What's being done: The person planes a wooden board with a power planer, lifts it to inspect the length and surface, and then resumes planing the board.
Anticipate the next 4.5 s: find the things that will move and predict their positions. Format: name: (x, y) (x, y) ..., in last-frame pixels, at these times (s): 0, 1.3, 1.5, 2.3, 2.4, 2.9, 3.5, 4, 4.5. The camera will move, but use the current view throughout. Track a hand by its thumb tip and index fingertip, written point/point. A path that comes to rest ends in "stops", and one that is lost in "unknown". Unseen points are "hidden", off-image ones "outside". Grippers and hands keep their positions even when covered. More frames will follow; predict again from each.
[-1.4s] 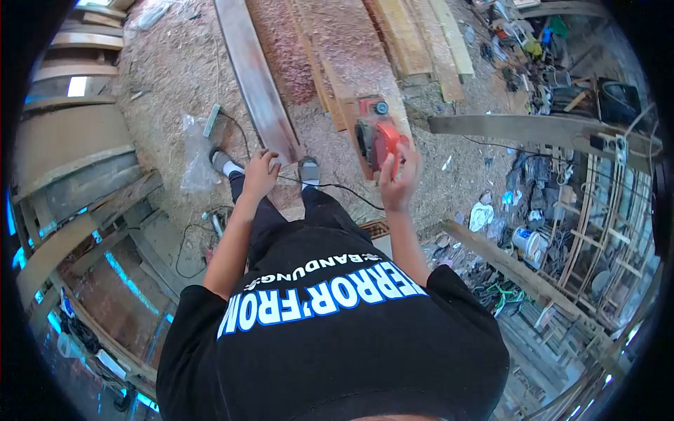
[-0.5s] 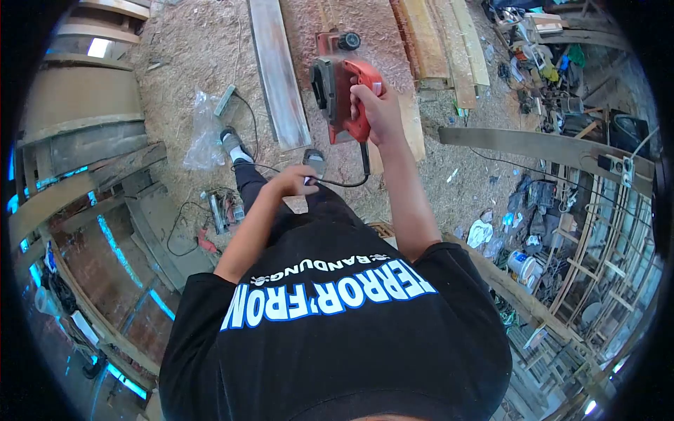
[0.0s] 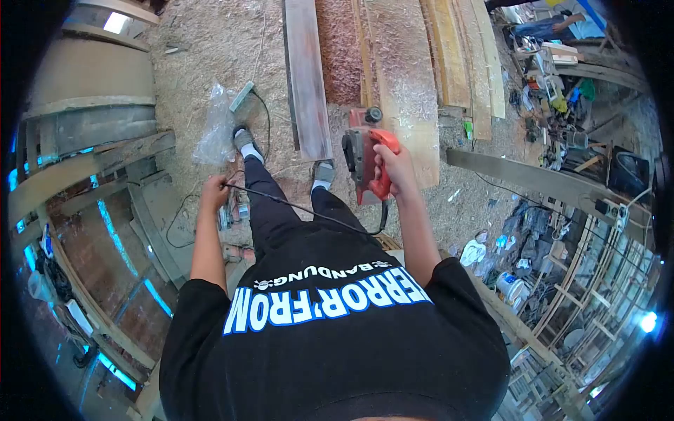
red electric hand planer: (369, 156) (379, 181) (375, 184) (346, 209) (342, 210) (332, 197) (333, 180) (331, 159) (327, 124)
black power cord: (295, 206) (293, 251) (289, 255) (262, 253) (258, 259) (258, 239) (270, 207) (271, 176) (269, 120)
left hand: (233, 181)/(226, 183) (214, 256)/(215, 267) (205, 259)/(205, 274) (220, 242)/(203, 240) (220, 242)/(202, 237) (217, 222)/(207, 223) (228, 188)/(215, 191) (232, 163)/(219, 167) (224, 112)/(213, 117)
right hand: (376, 147)/(376, 148) (381, 173)/(382, 174) (375, 176)/(375, 178) (353, 191)/(353, 207) (353, 196)/(350, 211) (342, 192)/(336, 204) (337, 186)/(336, 194) (335, 167)/(334, 175) (330, 129)/(329, 140)

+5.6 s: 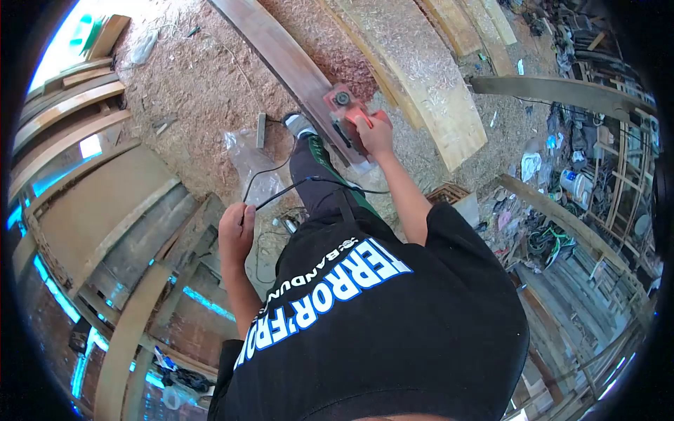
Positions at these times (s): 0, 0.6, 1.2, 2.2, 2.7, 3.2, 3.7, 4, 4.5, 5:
red electric hand planer: (350, 116) (389, 188) (358, 141) (402, 183) (387, 164) (335, 99) (382, 168) (390, 184) (343, 129) (361, 144)
black power cord: (311, 179) (358, 236) (333, 200) (362, 238) (357, 220) (291, 171) (336, 223) (349, 234) (303, 184) (320, 212)
left hand: (250, 205)/(243, 218) (319, 243)/(309, 249) (279, 224)/(274, 234) (329, 246)/(320, 252) (318, 234)/(312, 241) (254, 216)/(251, 228) (297, 243)/(292, 249) (320, 242)/(312, 248) (268, 223)/(266, 233) (286, 250)/(283, 257)
right hand: (357, 117)/(361, 126) (397, 195)/(397, 198) (365, 147)/(368, 153) (410, 187)/(411, 197) (396, 169)/(395, 178) (340, 92)/(344, 104) (393, 168)/(392, 179) (399, 190)/(399, 199) (347, 124)/(350, 132) (369, 138)/(370, 152)

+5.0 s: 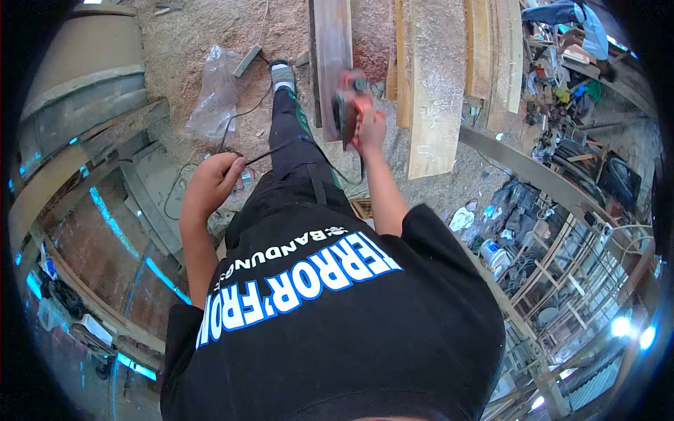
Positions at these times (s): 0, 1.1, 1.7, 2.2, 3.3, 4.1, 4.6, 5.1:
red electric hand planer: (355, 107) (350, 61) (353, 164) (337, 65) (356, 112) (351, 151) (343, 103) (356, 127)
black power cord: (300, 138) (294, 94) (305, 182) (281, 100) (305, 142) (300, 172) (303, 130) (284, 186)
left hand: (242, 162)/(232, 171) (238, 123)/(228, 134) (268, 179)/(255, 184) (229, 144)/(220, 158) (254, 151)/(245, 161) (254, 173)/(244, 182) (249, 165)/(241, 176) (235, 218)/(232, 221)
right hand: (366, 106)/(358, 120) (364, 52)/(357, 66) (359, 169)/(352, 179) (350, 57)/(344, 70) (363, 115)/(355, 125) (360, 155)/(355, 166) (350, 101)/(344, 112) (377, 112)/(365, 128)

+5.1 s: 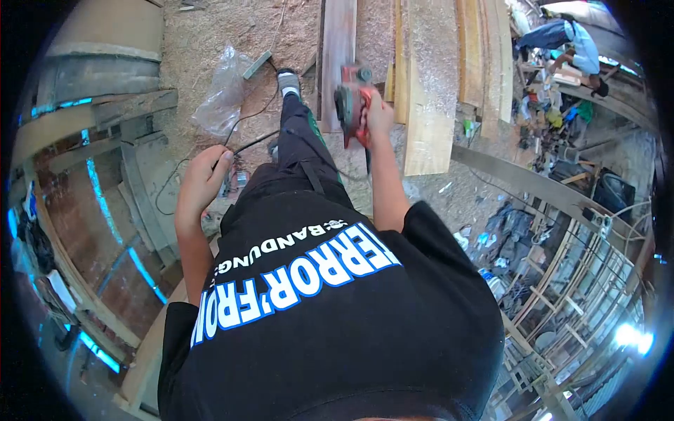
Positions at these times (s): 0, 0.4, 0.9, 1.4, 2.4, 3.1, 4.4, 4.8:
red electric hand planer: (356, 104) (391, 187) (421, 206) (430, 234) (412, 235) (431, 142) (435, 145) (435, 145)
long grey-brown wooden board: (339, 40) (339, 40) (339, 40) (339, 40) (339, 40) (339, 40) (342, 30) (358, 13)
black power cord: (284, 132) (322, 184) (358, 230) (367, 260) (349, 236) (372, 173) (424, 195) (424, 195)
left hand: (230, 155)/(226, 163) (268, 188)/(261, 187) (319, 246)/(307, 248) (327, 284)/(318, 282) (329, 249)/(320, 244) (362, 168)/(350, 170) (328, 124)/(323, 124) (340, 127)/(336, 130)
right hand: (376, 91)/(365, 106) (413, 178)/(402, 189) (444, 212)/(434, 217) (451, 240)/(442, 243) (435, 240)/(424, 245) (451, 142)/(444, 149) (343, 124)/(345, 124) (363, 124)/(364, 127)

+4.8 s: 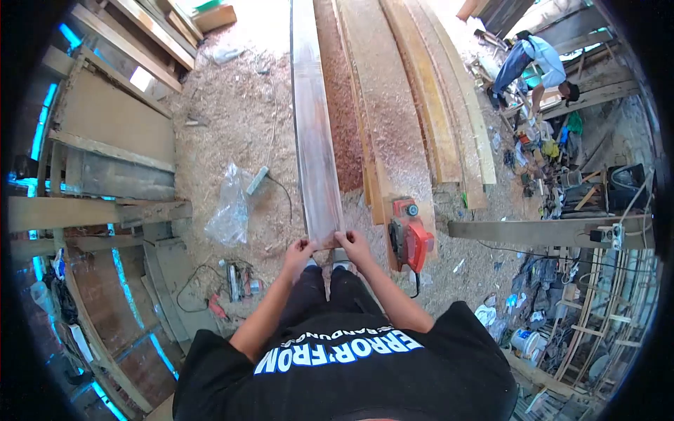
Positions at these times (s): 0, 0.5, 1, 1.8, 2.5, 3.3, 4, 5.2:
long grey-brown wooden board: (314, 132) (317, 63) outside outside outside outside outside (308, 48)
left hand: (314, 242)/(313, 245) (287, 194)/(257, 178) outside unknown
right hand: (335, 236)/(340, 236) (357, 190)/(361, 168) (420, 36)/(445, 26) outside outside outside outside (380, 55)/(333, 54)

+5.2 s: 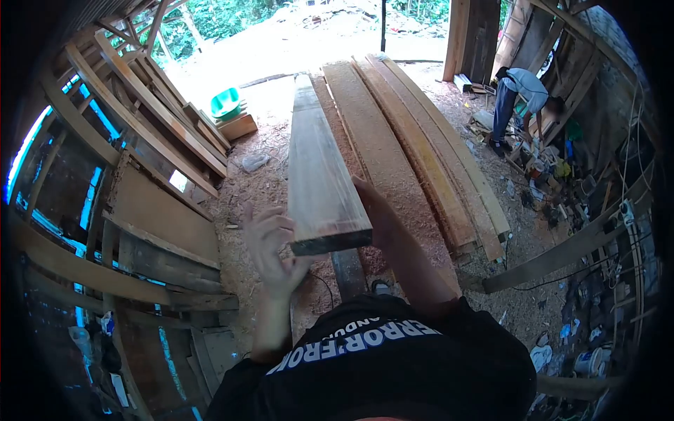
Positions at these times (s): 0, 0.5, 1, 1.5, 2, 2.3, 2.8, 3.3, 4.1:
long grey-brown wooden board: (319, 168) (312, 131) (306, 108) (290, 106) (269, 114) (267, 121) (272, 135) (282, 142) (334, 174)
left hand: (333, 252)/(291, 230) (334, 197)/(276, 168) (338, 138)/(270, 107) (308, 129)/(242, 104) (268, 130)/(210, 115) (267, 142)/(210, 125) (275, 173)/(218, 157) (286, 197)/(227, 173) (345, 274)/(319, 260)
right hand: (355, 176)/(331, 180) (358, 136)/(326, 135) (379, 153)/(386, 114) (343, 171)/(350, 114) (318, 169)/(320, 105) (321, 174)/(318, 115) (327, 190)/(321, 133) (333, 206)/(322, 161) (398, 252)/(377, 258)

